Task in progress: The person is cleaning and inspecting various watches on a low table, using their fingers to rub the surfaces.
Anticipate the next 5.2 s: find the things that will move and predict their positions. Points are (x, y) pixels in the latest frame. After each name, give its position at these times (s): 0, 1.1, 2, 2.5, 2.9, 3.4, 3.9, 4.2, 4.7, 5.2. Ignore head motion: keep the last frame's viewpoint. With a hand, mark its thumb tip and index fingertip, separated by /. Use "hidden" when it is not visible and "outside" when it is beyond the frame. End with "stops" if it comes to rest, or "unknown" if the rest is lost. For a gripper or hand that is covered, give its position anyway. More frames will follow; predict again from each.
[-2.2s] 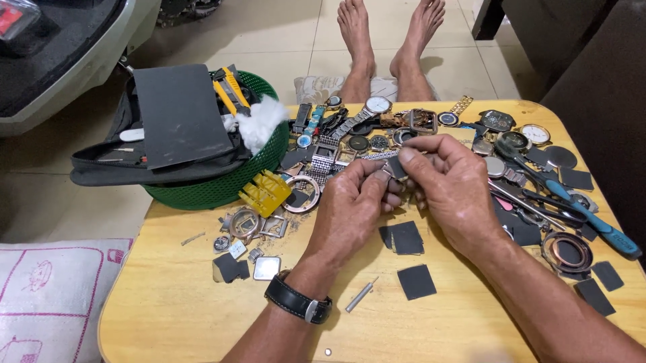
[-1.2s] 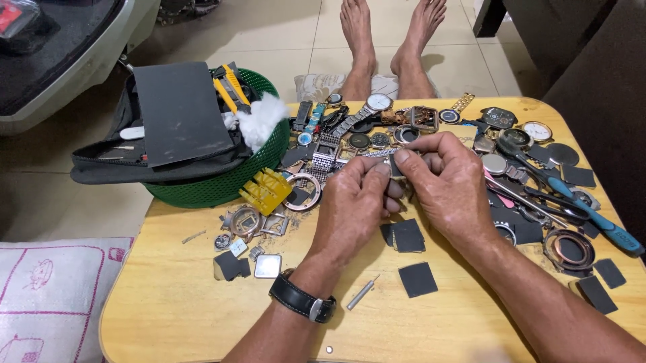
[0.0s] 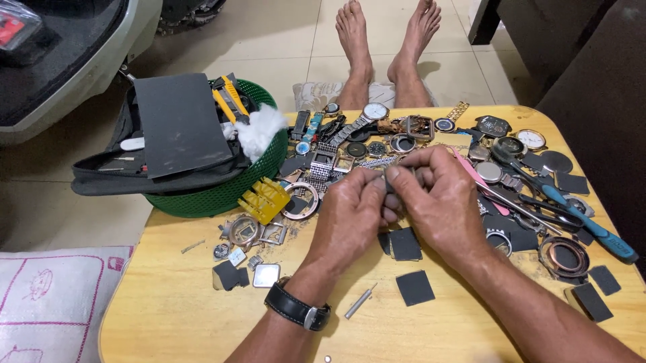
right hand: (393, 169)/(401, 164) (395, 168)/(401, 163) (405, 159)/(409, 156) (398, 161)/(404, 157) (395, 163)/(399, 158) (400, 162)/(403, 157) (390, 164)/(397, 156) stops

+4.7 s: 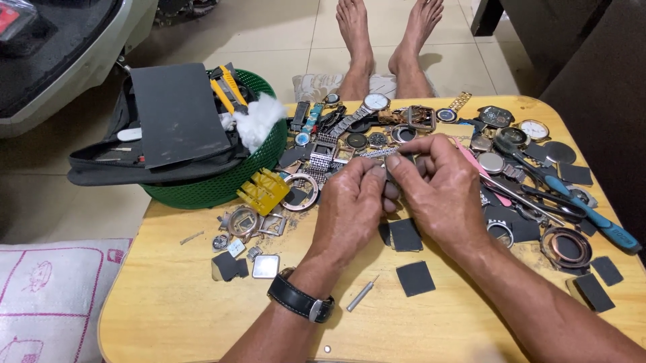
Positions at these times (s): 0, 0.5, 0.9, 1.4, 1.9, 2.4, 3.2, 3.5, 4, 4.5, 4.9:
right hand: (392, 157)/(400, 150) (393, 158)/(401, 151) (395, 153)/(403, 147) (393, 156)/(400, 150) (391, 155)/(401, 146) (390, 152)/(394, 155) (390, 154)/(395, 151) (400, 148)/(400, 151) (402, 147)/(405, 151) (394, 160)/(395, 157) (385, 164)/(385, 153)

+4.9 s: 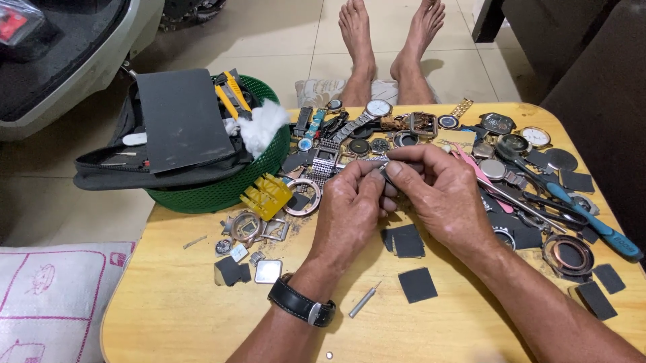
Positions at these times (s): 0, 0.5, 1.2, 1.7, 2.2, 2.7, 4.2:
left hand: (377, 175)/(391, 171) (375, 175)/(388, 173) (380, 175)/(393, 175) (381, 173)/(395, 178) (381, 173)/(396, 179) (381, 174)/(396, 188) (382, 176)/(397, 187)
right hand: (386, 168)/(386, 157) (392, 161)/(393, 154) (396, 154)/(401, 149) (393, 152)/(397, 150) (395, 160)/(399, 156) (403, 161)/(404, 157) (401, 154)/(405, 151)

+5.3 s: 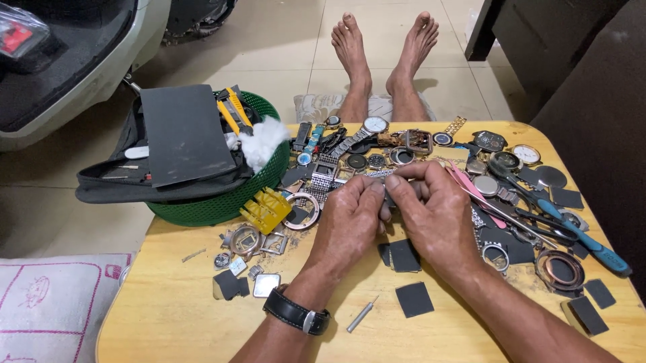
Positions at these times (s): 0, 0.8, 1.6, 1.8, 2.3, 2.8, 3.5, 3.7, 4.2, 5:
right hand: (391, 177)/(393, 173) (388, 176)/(396, 172) (384, 176)/(388, 171) (396, 172)/(400, 168) (395, 170)/(398, 166) (406, 166)/(406, 163) (389, 177)/(392, 172) (388, 179)/(393, 174) (401, 164)/(405, 161) (397, 182)/(397, 170)

